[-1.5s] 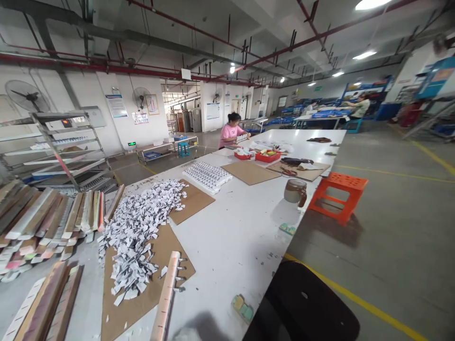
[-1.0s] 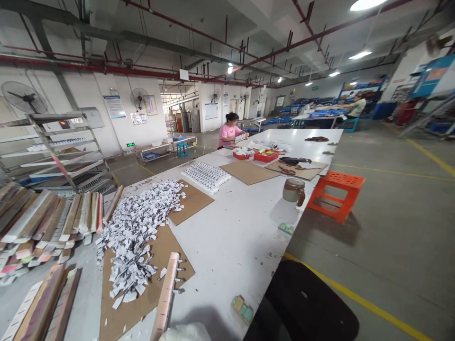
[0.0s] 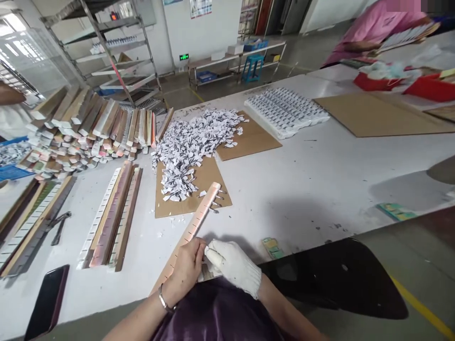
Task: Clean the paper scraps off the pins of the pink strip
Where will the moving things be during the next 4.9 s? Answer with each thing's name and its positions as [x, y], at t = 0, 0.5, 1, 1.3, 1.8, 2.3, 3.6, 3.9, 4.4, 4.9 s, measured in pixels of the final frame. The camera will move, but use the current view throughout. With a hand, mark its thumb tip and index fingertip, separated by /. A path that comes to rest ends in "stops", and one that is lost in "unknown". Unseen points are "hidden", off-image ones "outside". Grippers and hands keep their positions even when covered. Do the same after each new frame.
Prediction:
pink slotted wooden strip with pins: [186, 239] [191, 231] [192, 230] [193, 232] [194, 229] [192, 231] [191, 231] [190, 235] stops
left hand: [203, 243]/[206, 252] [202, 222]/[199, 213] [202, 224]/[200, 214] [202, 225]/[200, 214] [204, 193]/[207, 193] [200, 221]/[198, 229] [199, 233]/[197, 223] [186, 203]/[190, 199] [187, 208]/[187, 213] [197, 248]/[192, 251]
right hand: [209, 248]/[212, 261] [215, 221]/[215, 224] [213, 221]/[212, 225] [211, 219]/[211, 224] [219, 231]/[215, 222] [206, 230]/[202, 230] [210, 227]/[209, 231] [208, 231]/[204, 223] [205, 226]/[202, 215] [203, 250]/[204, 257]

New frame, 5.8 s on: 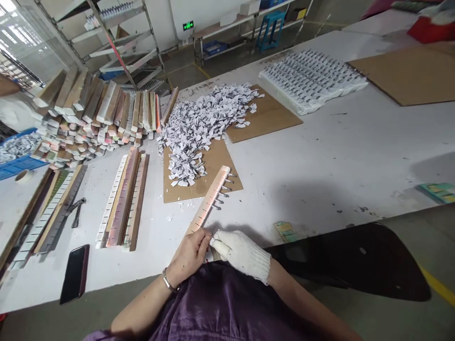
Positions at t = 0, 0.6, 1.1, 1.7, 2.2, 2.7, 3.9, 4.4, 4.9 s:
pink slotted wooden strip with pins: [200, 217] [201, 217] [203, 217] [200, 222] [202, 219] [200, 220] [204, 210] [204, 210] [206, 204]
left hand: [208, 235]/[211, 240] [205, 222]/[203, 213] [206, 224]/[203, 212] [181, 186]/[184, 187] [208, 226]/[196, 215] [202, 227]/[199, 224] [186, 192]/[187, 189] [191, 206]/[196, 205] [211, 221]/[201, 207]
right hand: [215, 239]/[218, 250] [219, 222]/[219, 223] [214, 219]/[215, 223] [218, 225]/[211, 210] [218, 231]/[218, 233] [215, 227]/[215, 229] [216, 212]/[213, 207] [218, 220]/[212, 205] [221, 223]/[222, 226]

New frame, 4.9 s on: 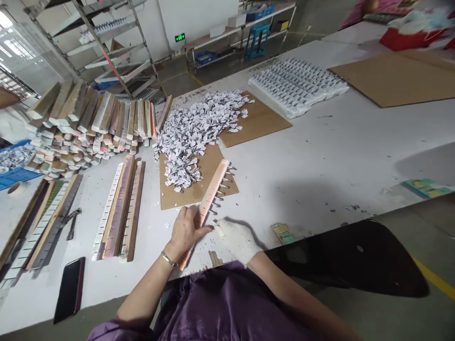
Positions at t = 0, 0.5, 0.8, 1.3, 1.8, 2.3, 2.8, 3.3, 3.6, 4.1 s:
left hand: [209, 228]/[198, 213] [204, 225]/[200, 219] [203, 226]/[201, 218] [204, 227]/[202, 219] [205, 228]/[202, 219] [204, 224]/[200, 218] [208, 234]/[215, 233] [213, 249]/[217, 247] [212, 253]/[211, 256] [203, 246]/[207, 242]
right hand: [219, 229]/[220, 232] [216, 225]/[216, 228] [215, 227]/[218, 229] [213, 226]/[216, 229] [215, 228]/[219, 230] [222, 229]/[225, 234] [218, 235]/[222, 245] [224, 245]/[230, 256] [221, 249]/[224, 258] [215, 239]/[217, 250]

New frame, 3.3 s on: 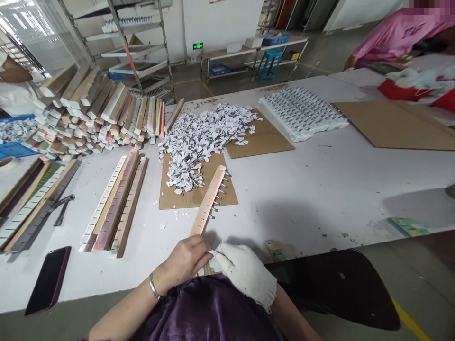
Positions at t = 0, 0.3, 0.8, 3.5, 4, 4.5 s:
pink slotted wooden strip with pins: [201, 218] [201, 218] [201, 218] [198, 231] [194, 237] [189, 241]
left hand: [212, 253]/[215, 252] [208, 256]/[207, 259] [202, 249]/[206, 245] [194, 242]/[195, 245] [197, 258]/[197, 252] [195, 264]/[193, 265]
right hand: [222, 250]/[226, 262] [216, 254]/[218, 263] [214, 243]/[214, 254] unknown

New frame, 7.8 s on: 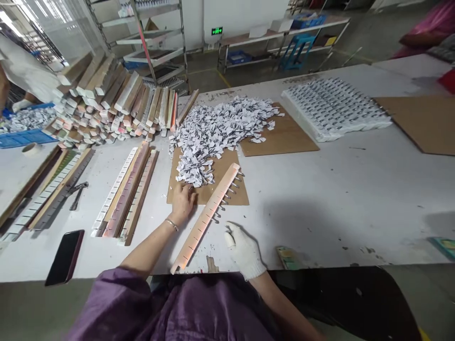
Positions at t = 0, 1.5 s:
left hand: [195, 196]/[194, 190] [204, 229]/[200, 235]
right hand: [229, 235]/[226, 225] [212, 237]/[206, 232]

